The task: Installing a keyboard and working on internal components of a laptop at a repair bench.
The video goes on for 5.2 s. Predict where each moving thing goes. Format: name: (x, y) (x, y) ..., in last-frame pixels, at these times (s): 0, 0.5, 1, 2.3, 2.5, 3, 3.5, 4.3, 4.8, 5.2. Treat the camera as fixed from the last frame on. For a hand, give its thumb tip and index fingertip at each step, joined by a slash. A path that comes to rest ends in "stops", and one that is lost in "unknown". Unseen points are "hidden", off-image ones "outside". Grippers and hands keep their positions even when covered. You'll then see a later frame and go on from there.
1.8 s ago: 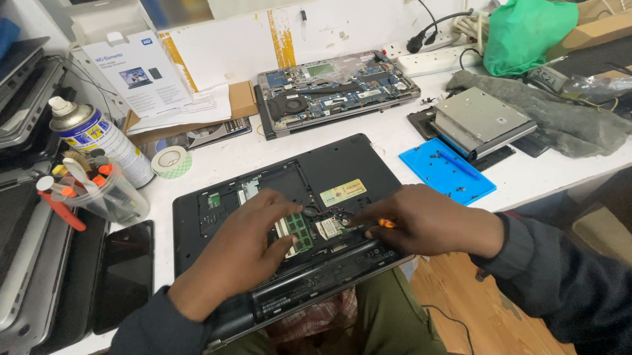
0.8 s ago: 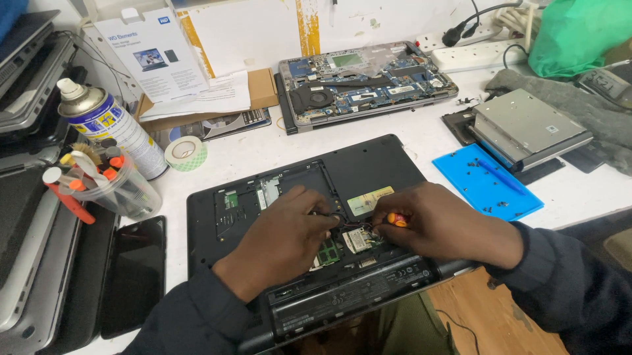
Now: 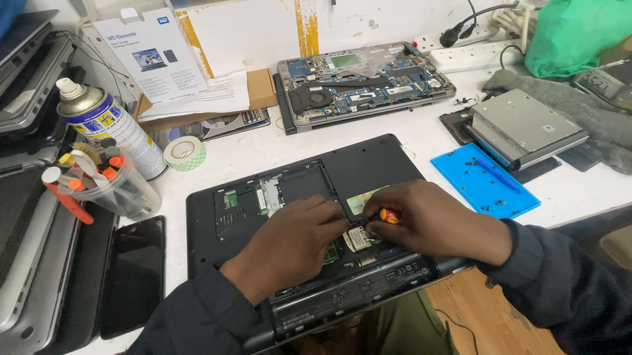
orange-handled screwdriver: (389, 216) (385, 220) (377, 220) (383, 216) (387, 218) (396, 219) (401, 220) (405, 227) (403, 225) (395, 223)
right hand: (373, 227)/(368, 219) (369, 227)/(361, 222) (363, 226)/(359, 224) (367, 226)/(357, 220) (374, 225)/(363, 225) (381, 233)/(370, 230) (384, 231)/(378, 229) (388, 238)/(374, 232) (383, 235)/(369, 232) (379, 231)/(370, 231)

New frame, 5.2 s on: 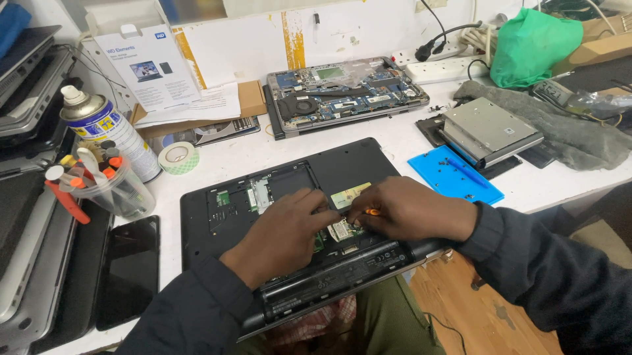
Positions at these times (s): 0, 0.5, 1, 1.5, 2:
orange-handled screwdriver: (372, 211) (384, 202) (379, 205) (375, 208) (514, 219)
left hand: (312, 223)/(336, 222) (308, 222)/(328, 217) (251, 244)/(263, 222) outside outside/(197, 309)
right hand: (359, 218)/(351, 220) (363, 212)/(351, 212) (366, 226)/(349, 221) (361, 226)/(341, 218) (479, 222)/(457, 195)

